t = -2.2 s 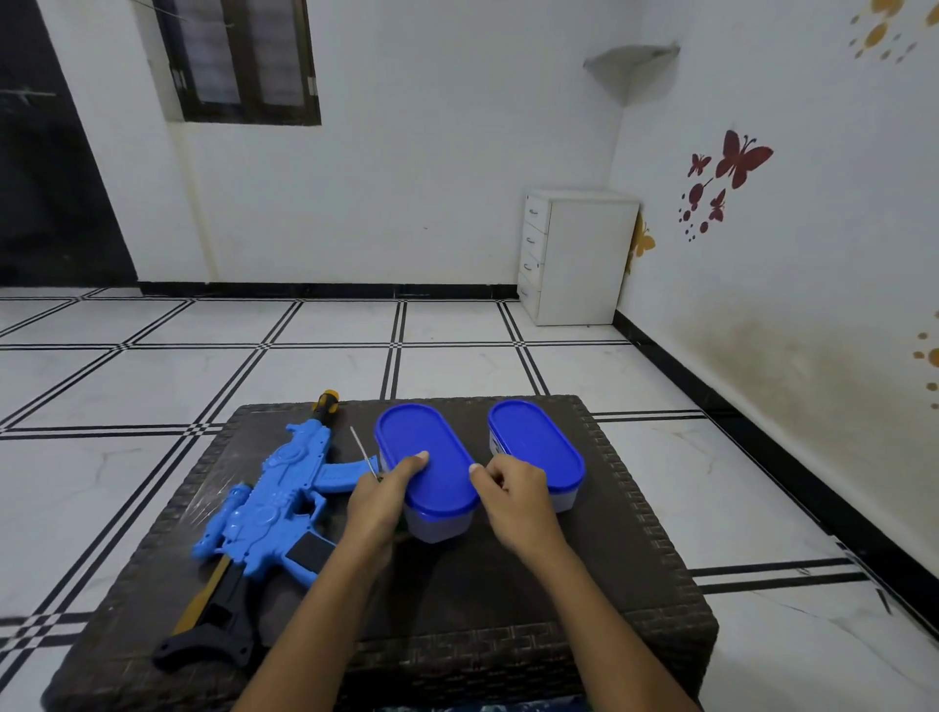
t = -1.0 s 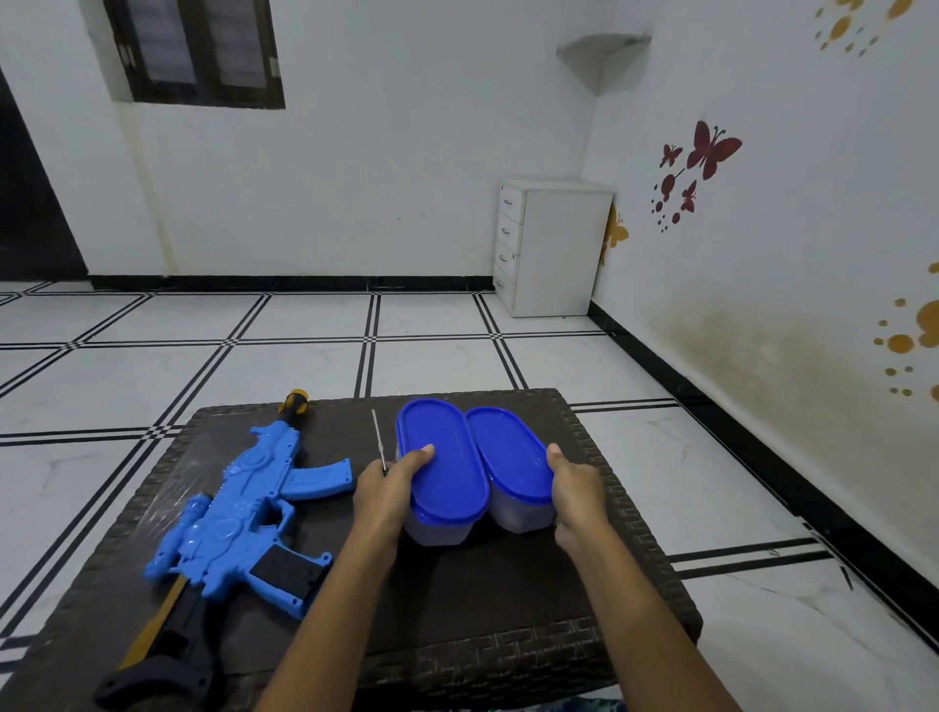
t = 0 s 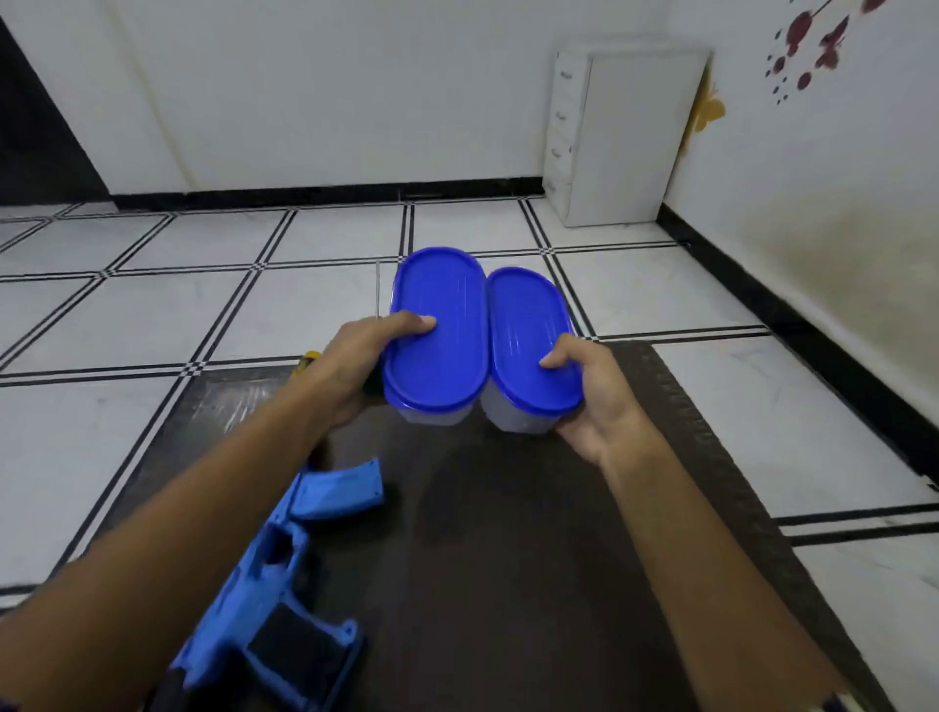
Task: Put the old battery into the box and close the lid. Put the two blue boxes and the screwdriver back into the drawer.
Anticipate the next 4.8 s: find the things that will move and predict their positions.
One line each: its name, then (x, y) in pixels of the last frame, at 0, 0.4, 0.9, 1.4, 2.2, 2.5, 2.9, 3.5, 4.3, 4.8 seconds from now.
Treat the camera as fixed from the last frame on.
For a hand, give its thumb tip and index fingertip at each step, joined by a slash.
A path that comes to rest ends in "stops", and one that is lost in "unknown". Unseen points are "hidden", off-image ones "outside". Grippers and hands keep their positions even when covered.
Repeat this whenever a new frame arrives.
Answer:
oval plastic box with blue lid: (437, 332) (416, 273) outside hidden hidden hidden outside outside outside outside
oval plastic box with blue lid: (531, 345) (516, 287) outside hidden outside hidden outside outside outside outside
thin screwdriver with dark green handle: (379, 314) (356, 259) outside hidden hidden hidden outside outside outside outside
left hand: (434, 325)/(432, 335) (423, 253)/(418, 281) outside unknown
right hand: (540, 368)/(529, 355) (522, 282)/(517, 300) outside unknown

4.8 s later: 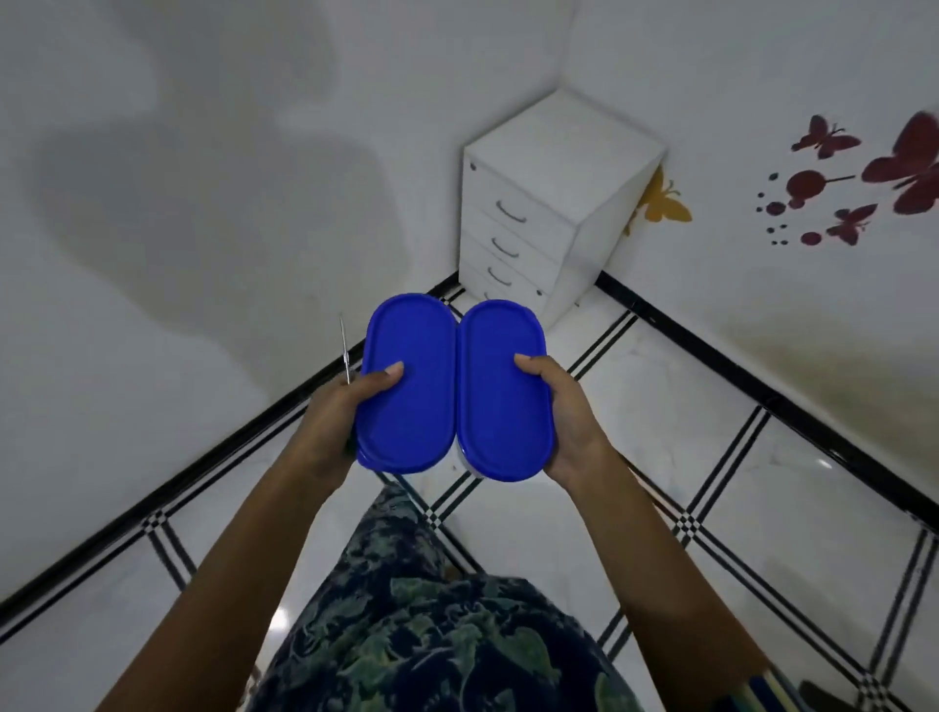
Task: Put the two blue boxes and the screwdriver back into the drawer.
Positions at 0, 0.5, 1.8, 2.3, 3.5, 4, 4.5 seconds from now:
oval plastic box with blue lid: (406, 383) (445, 175) (465, 189) (470, 177) (496, 203) stops
oval plastic box with blue lid: (505, 391) (504, 166) (497, 201) (492, 210) (521, 207) stops
thin screwdriver with dark green handle: (348, 374) (411, 165) (448, 180) (452, 165) (481, 192) (475, 199) (478, 207)
white drawer with metal handle: (512, 211) (512, 211) (512, 211) (505, 213) (474, 234) stops
left hand: (405, 367)/(410, 370) (446, 151)/(441, 185) (466, 173)/(462, 198) (468, 164)/(467, 180) (500, 191)/(494, 205) (495, 195)/(473, 212) (475, 198)/(465, 206)
right hand: (512, 361)/(494, 359) (504, 171)/(501, 183) (493, 204)/(509, 207) (483, 211)/(496, 220) (533, 217)/(530, 224) (527, 231)/(542, 232) (502, 213)/(515, 221)

